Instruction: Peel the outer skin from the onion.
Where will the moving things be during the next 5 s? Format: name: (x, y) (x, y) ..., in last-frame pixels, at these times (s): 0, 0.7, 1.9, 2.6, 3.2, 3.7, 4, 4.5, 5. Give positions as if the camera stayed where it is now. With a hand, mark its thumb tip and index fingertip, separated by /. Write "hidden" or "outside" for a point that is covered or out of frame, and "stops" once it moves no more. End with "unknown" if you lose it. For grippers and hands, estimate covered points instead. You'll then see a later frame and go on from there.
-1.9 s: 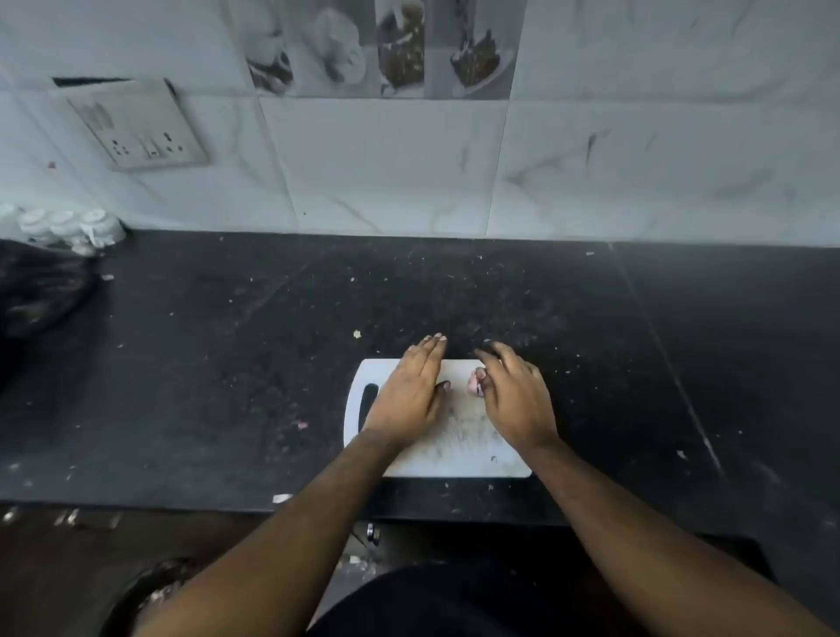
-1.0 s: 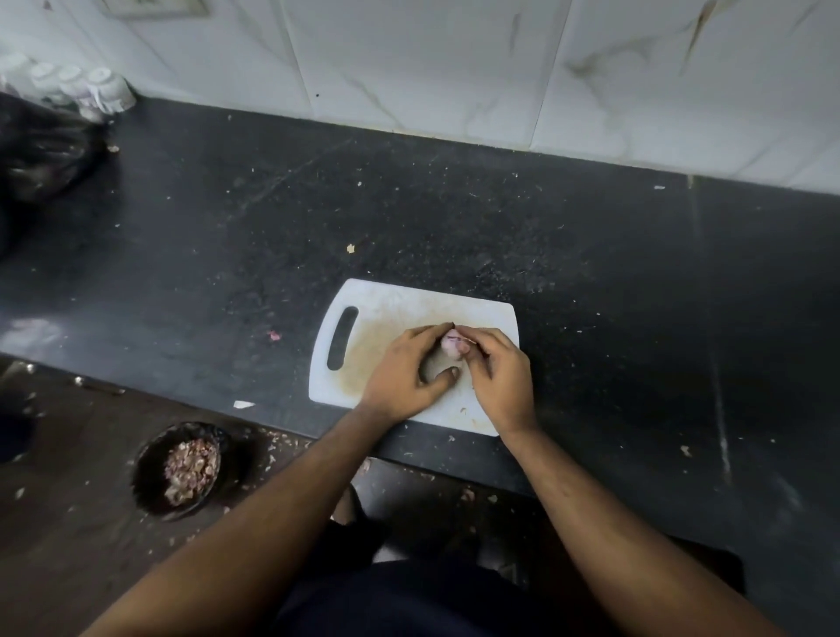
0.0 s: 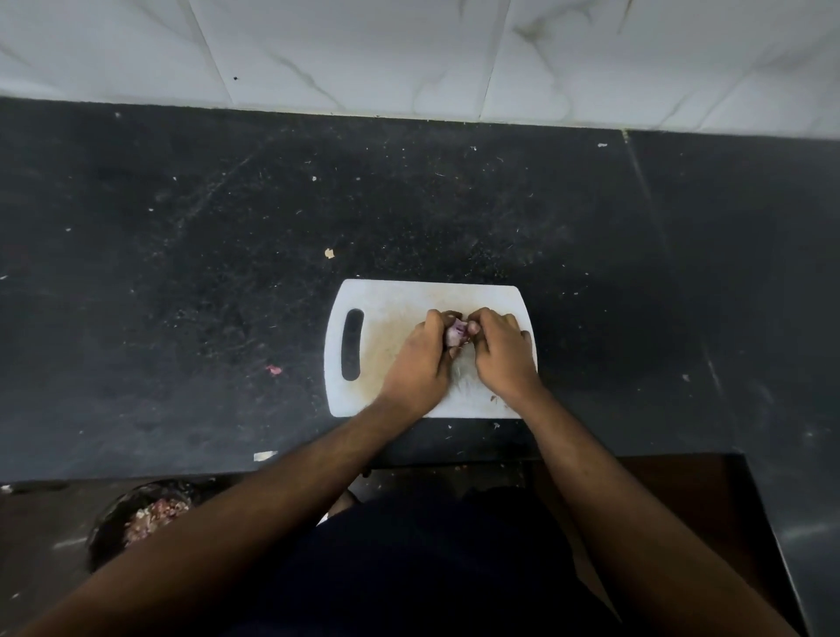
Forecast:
small red onion: (457, 334) (454, 335) (454, 333) (444, 333) (446, 332) (447, 331) (442, 328) (440, 328) (435, 331)
pink-orange scrap of onion skin: hidden (510, 307) (511, 297) (508, 271) stops
left hand: (454, 343)/(452, 332) (447, 348)/(448, 321) (454, 339)/(453, 324) (448, 341)/(438, 320) (450, 337)/(439, 320) (441, 335)/(443, 317) (431, 331)/(434, 310) (459, 343)/(437, 305) (449, 336)/(434, 315)
right hand: (480, 332)/(468, 327) (484, 321)/(472, 303) (475, 307)/(462, 289) (463, 330)/(451, 319) (461, 336)/(461, 326) (465, 305)/(463, 303) (469, 304)/(468, 298) (452, 322)/(449, 314) (454, 329)/(446, 319)

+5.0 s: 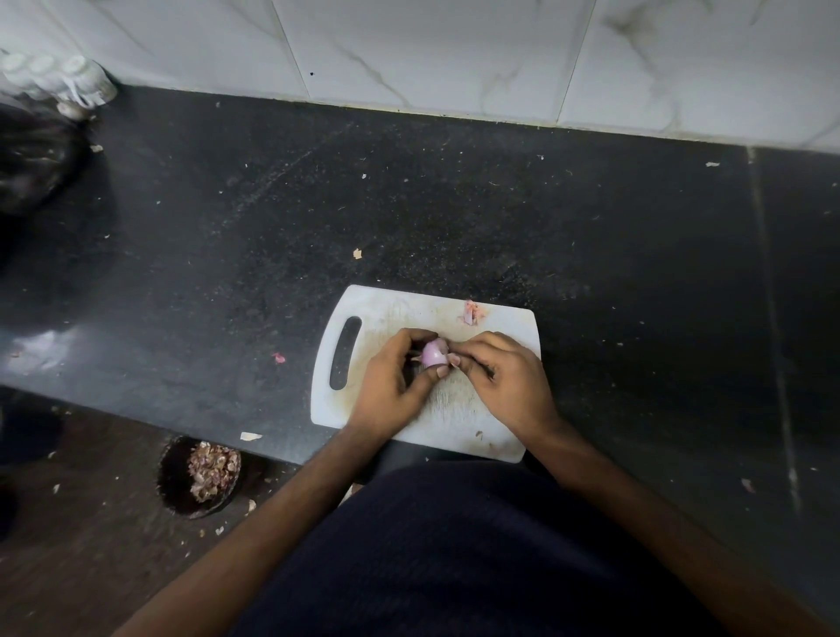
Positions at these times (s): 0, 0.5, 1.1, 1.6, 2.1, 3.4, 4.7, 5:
left hand: (446, 364)/(436, 338) (446, 368)/(441, 343) (447, 368)/(440, 346) (448, 366)/(438, 348) (449, 366)/(438, 343) (437, 366)/(435, 346) (447, 373)/(435, 358) (444, 374)/(440, 361)
right hand: (455, 357)/(450, 344) (458, 358)/(461, 356) (449, 361)/(452, 349) (458, 361)/(460, 355) (453, 352)/(456, 343) (484, 332)/(493, 336) (460, 342)/(459, 349) (458, 347)/(468, 355)

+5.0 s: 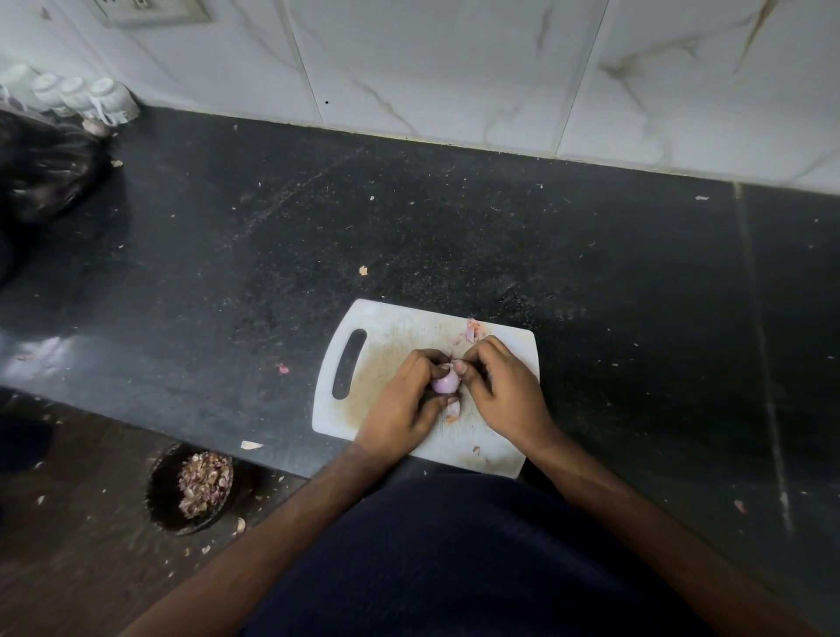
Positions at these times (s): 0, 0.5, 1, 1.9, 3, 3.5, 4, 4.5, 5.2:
left hand: (444, 389)/(441, 375) (439, 378)/(440, 365) (441, 379)/(438, 358) (456, 395)/(440, 362) (460, 397)/(439, 379) (454, 397)/(434, 376) (445, 396)/(430, 367) (463, 402)/(440, 376) (455, 397)/(449, 351)
right hand: (458, 362)/(468, 370) (461, 363)/(470, 361) (455, 364)/(464, 371) (468, 361)/(460, 356) (461, 378)/(467, 375) (479, 363)/(482, 362) (461, 376)/(452, 363) (486, 380)/(462, 360) (470, 382)/(458, 359)

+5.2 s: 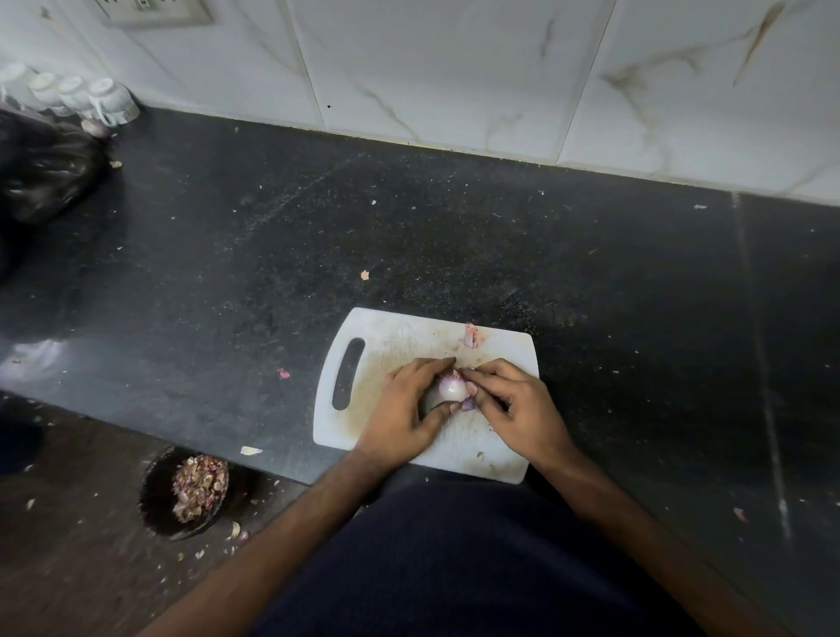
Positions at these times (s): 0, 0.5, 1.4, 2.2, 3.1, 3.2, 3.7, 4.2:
left hand: (457, 403)/(452, 357) (456, 401)/(455, 377) (448, 407)/(439, 382) (435, 389)/(435, 366) (445, 390)/(443, 374) (445, 388)/(445, 370) (435, 378)/(446, 362) (446, 393)/(451, 369)
right hand: (472, 389)/(460, 365) (468, 389)/(466, 378) (451, 393)/(452, 370) (504, 356)/(492, 353) (462, 386)/(466, 388) (462, 382)/(467, 388) (457, 382)/(454, 367) (459, 378)/(461, 378)

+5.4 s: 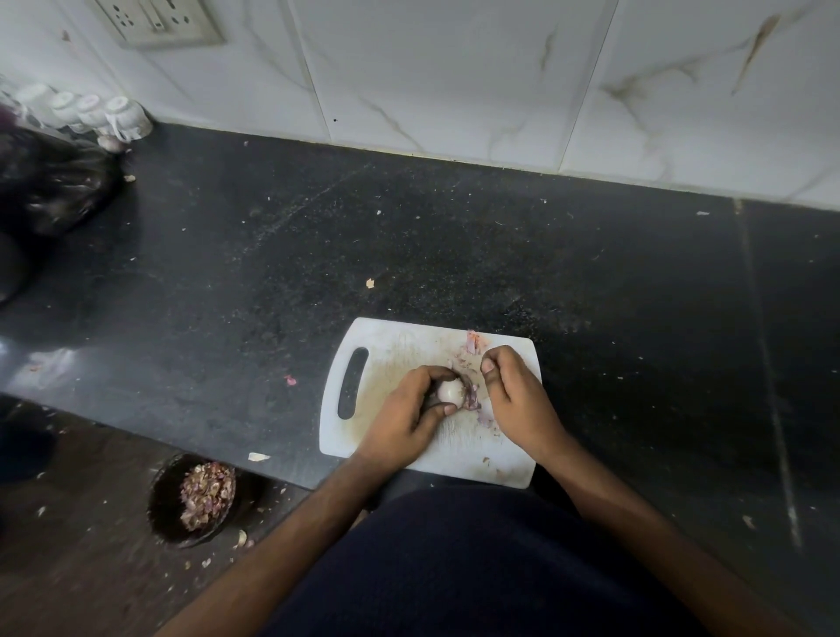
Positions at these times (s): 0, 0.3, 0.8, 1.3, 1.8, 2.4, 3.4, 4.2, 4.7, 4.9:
left hand: (450, 401)/(449, 374) (449, 401)/(443, 372) (452, 407)/(442, 374) (455, 407)/(446, 376) (459, 411)/(444, 377) (467, 409)/(455, 374) (467, 406)/(451, 386) (468, 406)/(448, 383) (461, 405)/(450, 381) (450, 410)/(453, 383)
right hand: (485, 365)/(485, 372) (461, 377)/(464, 373) (461, 386)/(466, 384) (482, 371)/(477, 374) (459, 392)/(451, 381) (462, 391)/(465, 388) (469, 393)/(464, 399) (467, 390)/(468, 385) (467, 403)/(469, 398) (463, 412)/(473, 410)

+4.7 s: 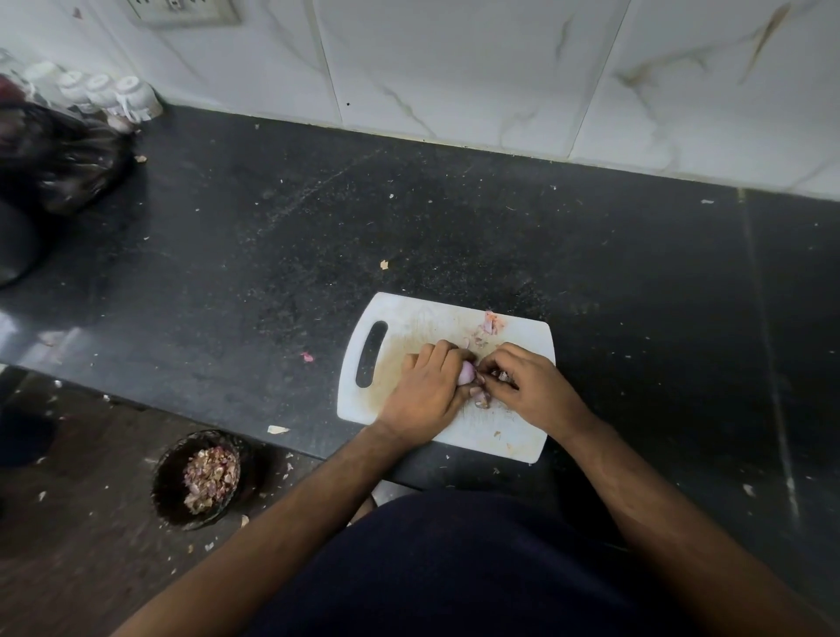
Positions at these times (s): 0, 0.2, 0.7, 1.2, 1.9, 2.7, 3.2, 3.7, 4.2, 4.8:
left hand: (476, 380)/(464, 359) (465, 385)/(467, 360) (462, 385)/(467, 355) (454, 384)/(462, 350) (454, 379)/(456, 344) (454, 373)/(460, 342) (454, 376)/(462, 343) (453, 375)/(458, 342) (451, 375)/(455, 346) (447, 373)/(454, 350)

